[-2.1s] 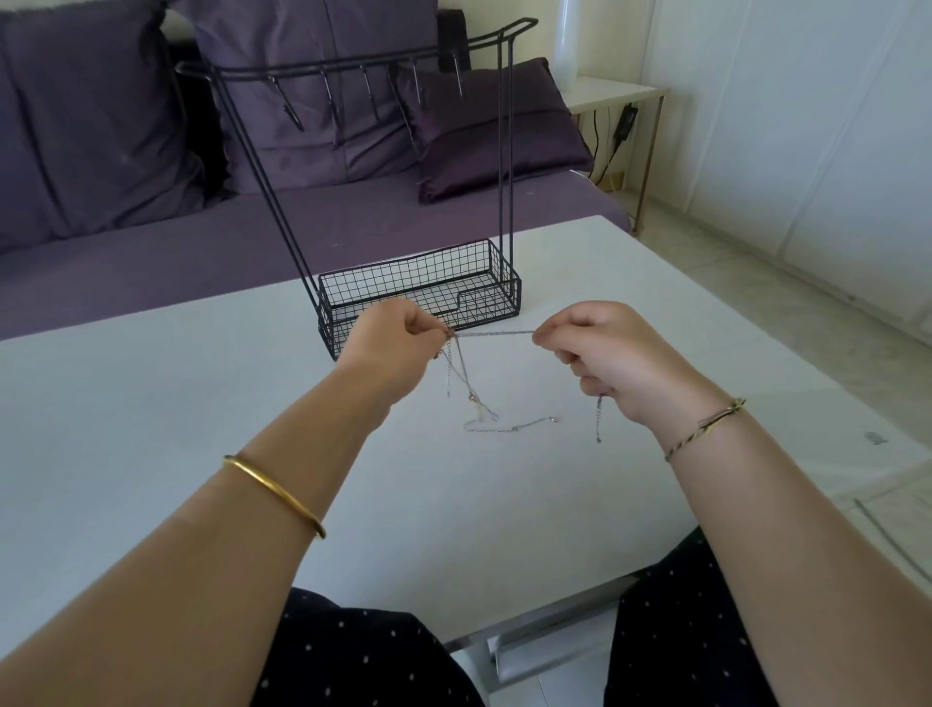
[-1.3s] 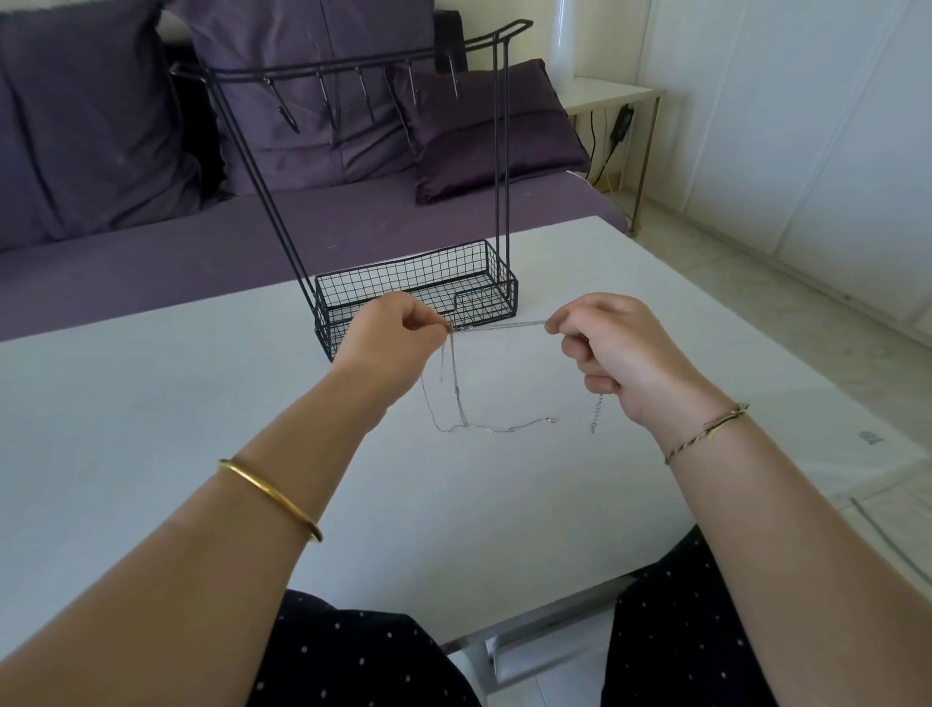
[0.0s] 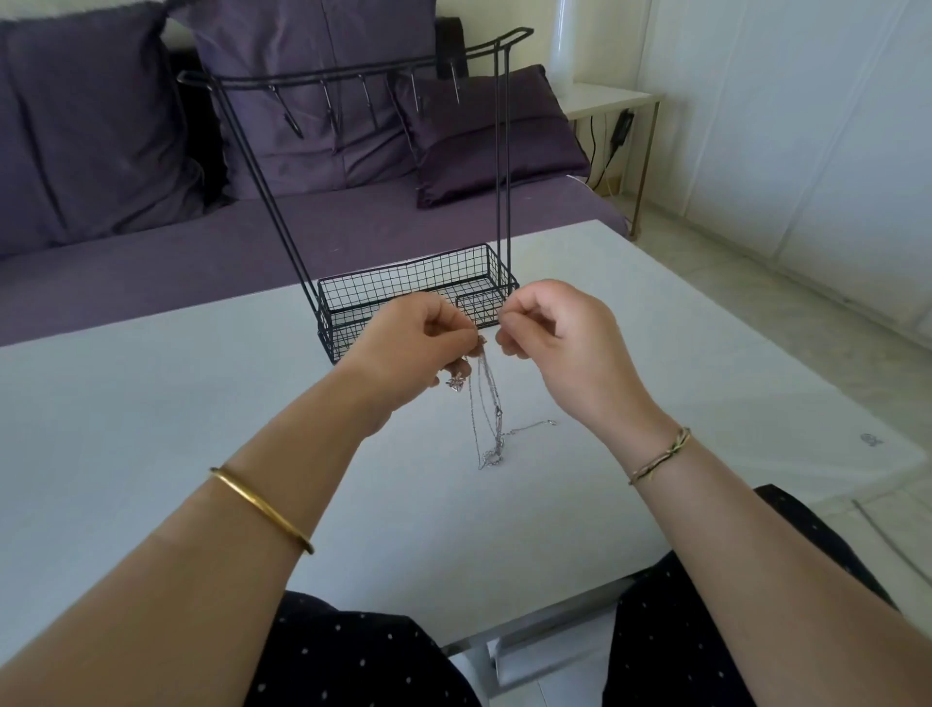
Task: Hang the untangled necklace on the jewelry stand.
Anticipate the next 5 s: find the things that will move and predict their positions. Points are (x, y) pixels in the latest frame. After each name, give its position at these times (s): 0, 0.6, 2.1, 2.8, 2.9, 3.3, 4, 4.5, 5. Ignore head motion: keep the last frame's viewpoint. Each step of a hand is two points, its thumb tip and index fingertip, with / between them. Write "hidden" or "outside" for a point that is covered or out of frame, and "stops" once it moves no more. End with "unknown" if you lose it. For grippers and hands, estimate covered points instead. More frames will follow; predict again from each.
left hand: (473, 336)/(475, 339) (483, 336)/(491, 336) (487, 346)/(487, 353) (473, 365)/(482, 369) (472, 366)/(479, 368) (473, 352)/(482, 354) (488, 328)/(483, 319) (490, 331)/(505, 324) (485, 336)/(495, 332)
right hand: (509, 320)/(499, 327) (497, 331)/(496, 337) (501, 335)/(489, 335) (498, 338)/(493, 343) (503, 334)/(497, 334) (492, 355)/(490, 350) (502, 331)/(498, 335) (512, 326)/(505, 331) (512, 333)/(504, 340)

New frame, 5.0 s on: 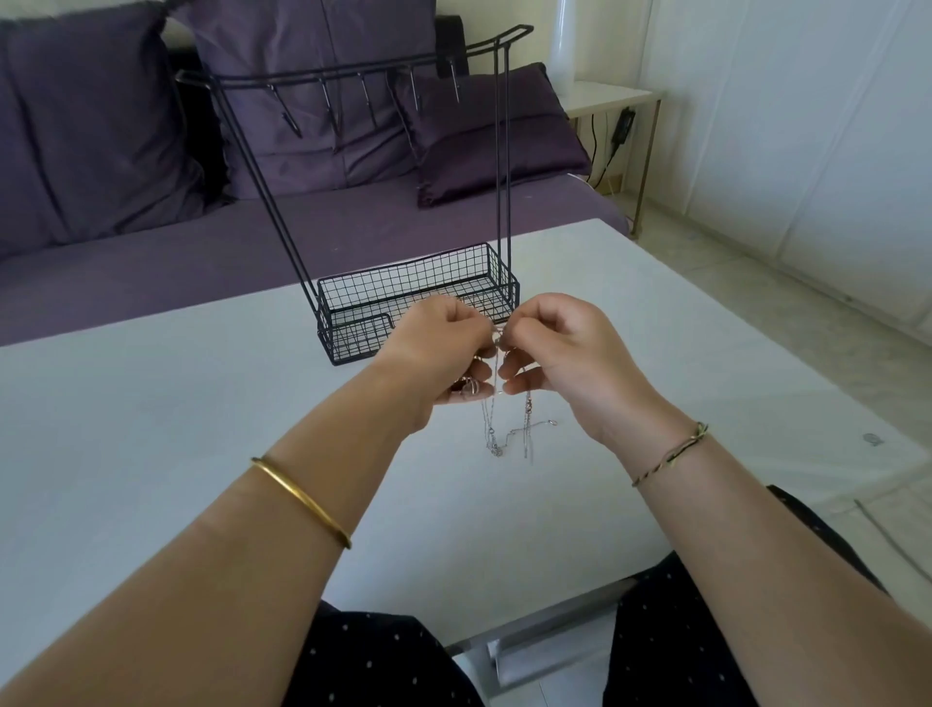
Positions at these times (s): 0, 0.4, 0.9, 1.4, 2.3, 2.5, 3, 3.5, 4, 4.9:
tangled thin chain necklaces: (495, 382) (493, 383) (498, 380) (501, 382) (510, 380) (511, 379) (514, 383) (508, 375) (501, 373) (472, 368)
left hand: (485, 336)/(495, 332) (473, 328)/(480, 320) (486, 326)/(495, 322) (490, 327)/(500, 321) (503, 341)/(507, 335) (500, 323)/(495, 314) (509, 338)/(512, 335) (497, 322)/(510, 314) (483, 333)/(491, 335) (465, 320)/(476, 319)
right hand: (512, 333)/(504, 340) (490, 344)/(490, 333) (508, 335)/(512, 327) (516, 338)/(521, 335) (529, 335)/(525, 328) (517, 341)/(498, 328) (526, 338)/(524, 338) (516, 341)/(517, 348) (512, 324)/(515, 326) (523, 324)/(520, 329)

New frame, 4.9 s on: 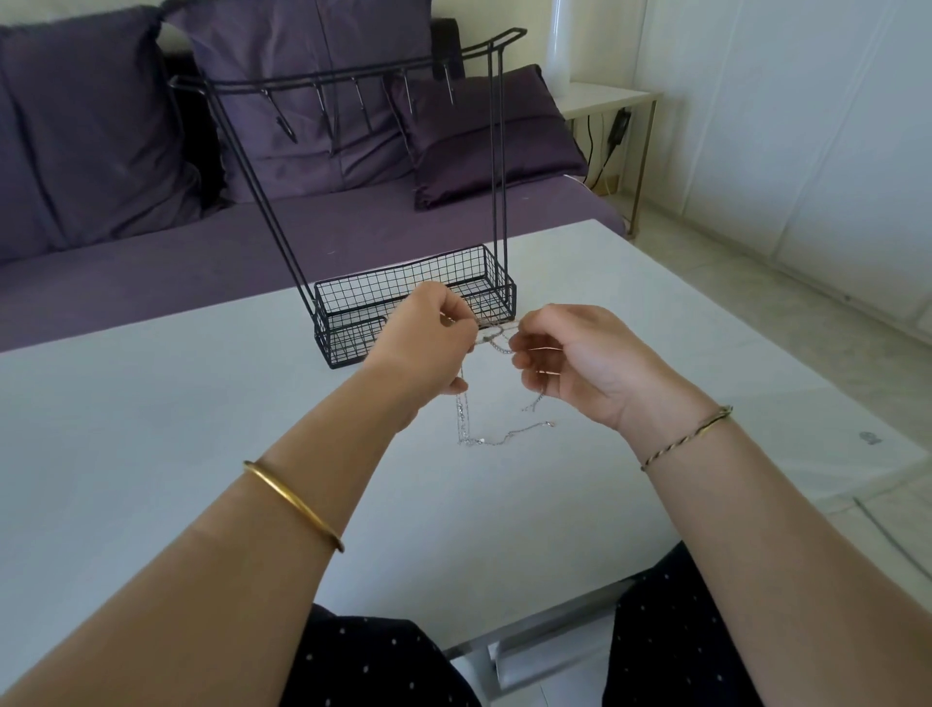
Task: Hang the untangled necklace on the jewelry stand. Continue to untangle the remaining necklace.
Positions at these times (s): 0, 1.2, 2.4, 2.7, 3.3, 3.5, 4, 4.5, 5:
tangled thin chain necklaces: (469, 370) (458, 369) (469, 373) (460, 378) (497, 388) (486, 383) (487, 380) (501, 377) (491, 375)
left hand: (461, 322)/(472, 321) (424, 349)/(441, 346) (459, 324)/(465, 321) (482, 321)/(474, 330) (488, 350)/(494, 348) (459, 330)/(473, 323) (468, 327)/(482, 317) (492, 331)/(497, 334) (467, 331)/(481, 318)
right hand: (519, 326)/(516, 331) (550, 316)/(551, 313) (501, 356)/(475, 340) (471, 333)/(473, 341) (508, 333)/(505, 345) (490, 338)/(492, 346) (487, 344)/(492, 344) (501, 333)/(503, 334) (494, 339)/(490, 340)

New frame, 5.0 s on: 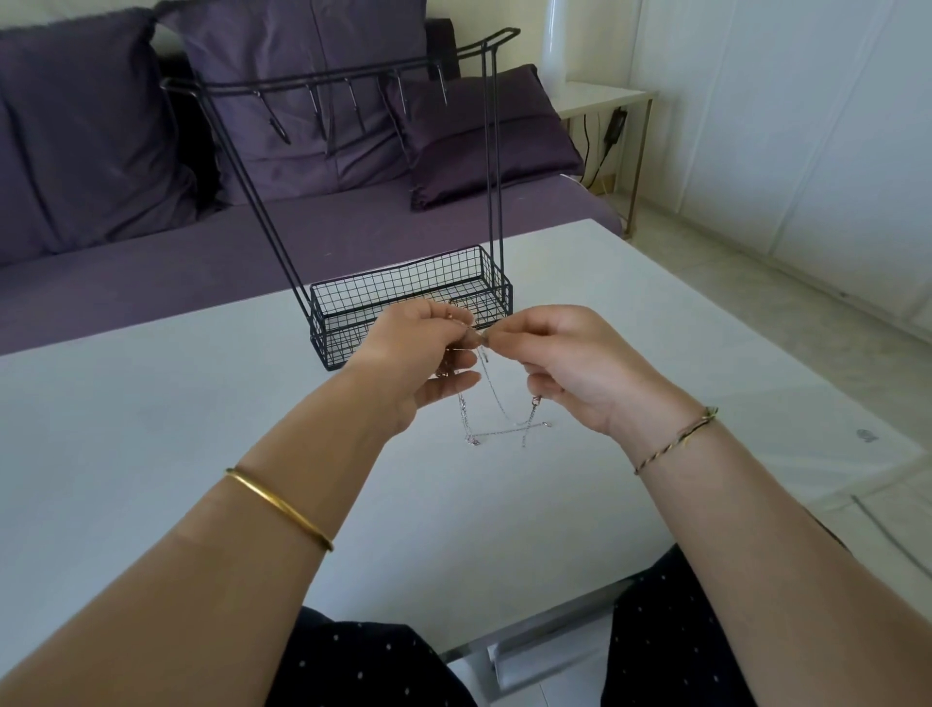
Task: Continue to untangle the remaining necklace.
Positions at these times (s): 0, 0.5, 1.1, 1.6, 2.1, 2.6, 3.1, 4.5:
left hand: (463, 333)/(476, 319) (487, 342)/(491, 339) (466, 315)/(476, 319) (471, 315)/(484, 316) (478, 311)/(488, 318) (467, 305)/(479, 308) (469, 316)/(476, 315) (480, 315)/(487, 323)
right hand: (489, 340)/(485, 341) (491, 337)/(496, 339) (509, 321)/(509, 339) (491, 325)/(489, 346) (500, 325)/(507, 346) (503, 337)/(504, 342) (482, 339)/(479, 335) (502, 339)/(504, 345)

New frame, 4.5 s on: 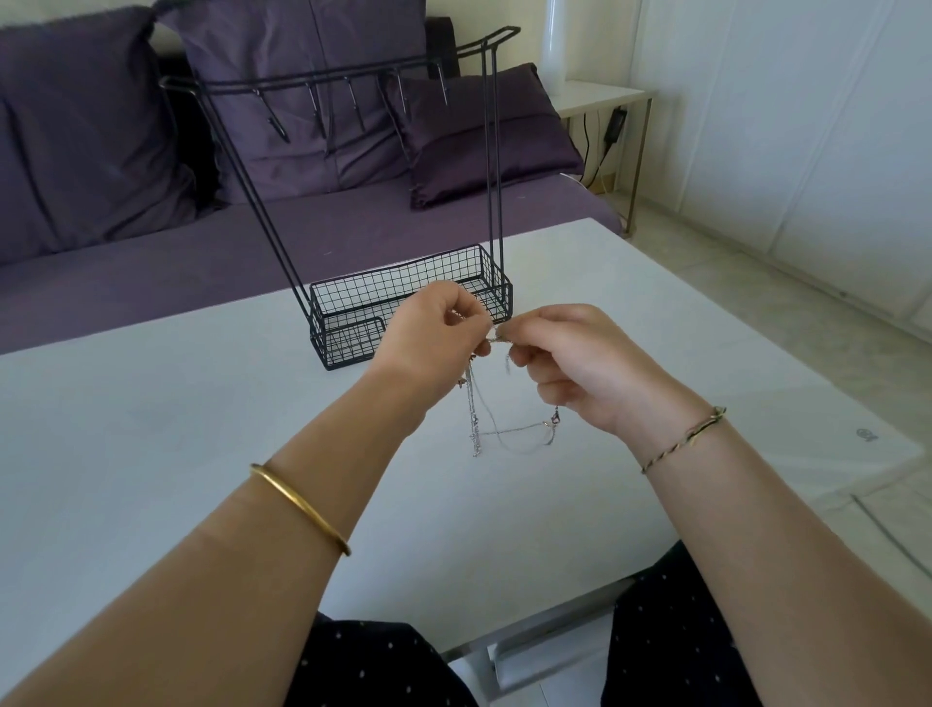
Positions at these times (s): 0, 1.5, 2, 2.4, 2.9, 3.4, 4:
left hand: (480, 314)/(487, 323) (483, 310)/(489, 320) (476, 326)/(486, 337) (474, 312)/(483, 322) (459, 300)/(471, 308) (453, 303)/(462, 315) (445, 304)/(456, 312)
right hand: (503, 338)/(504, 344) (529, 319)/(524, 319) (533, 313)/(527, 312) (533, 325)/(518, 324) (498, 340)/(497, 323) (508, 333)/(504, 350) (511, 336)/(526, 335)

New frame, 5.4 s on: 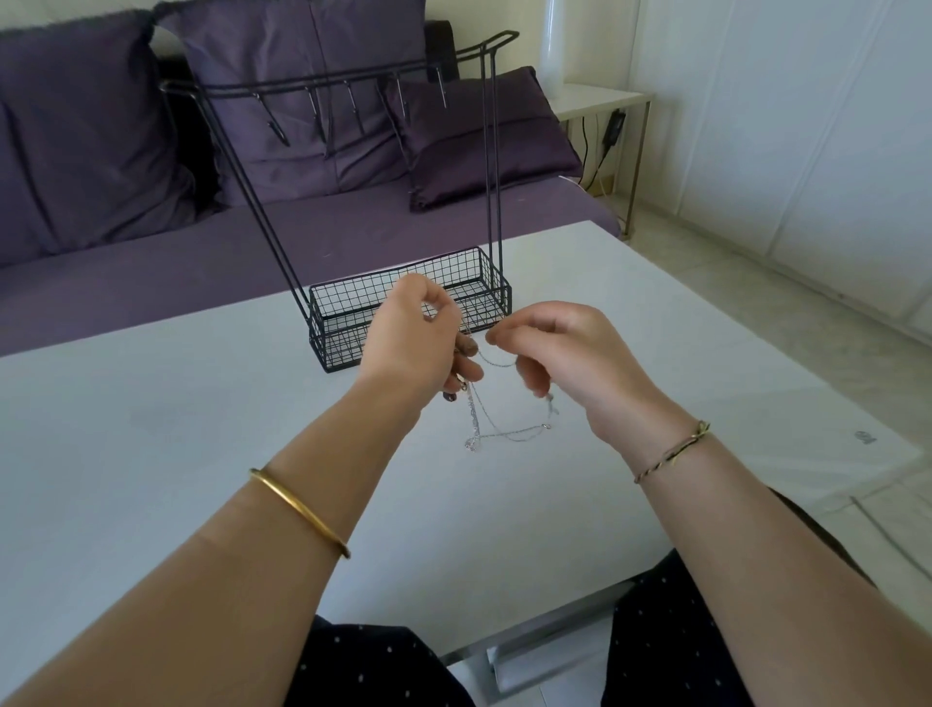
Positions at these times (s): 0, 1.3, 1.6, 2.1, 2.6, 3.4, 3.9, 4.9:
tangled thin chain necklaces: (475, 388) (484, 389) (488, 390) (499, 396) (495, 393) (504, 399) (501, 394) (489, 404)
left hand: (445, 303)/(454, 306) (484, 346)/(487, 350) (480, 342)/(488, 345) (497, 358)/(502, 360) (484, 342)/(494, 343) (509, 366)/(509, 367) (498, 354)/(499, 354) (504, 353)/(500, 360)
right hand: (497, 335)/(488, 338) (518, 336)/(516, 333) (503, 333)/(501, 349) (518, 343)/(516, 350) (523, 340)/(519, 347) (532, 337)/(525, 345) (533, 340)/(520, 316) (516, 349)/(503, 348)

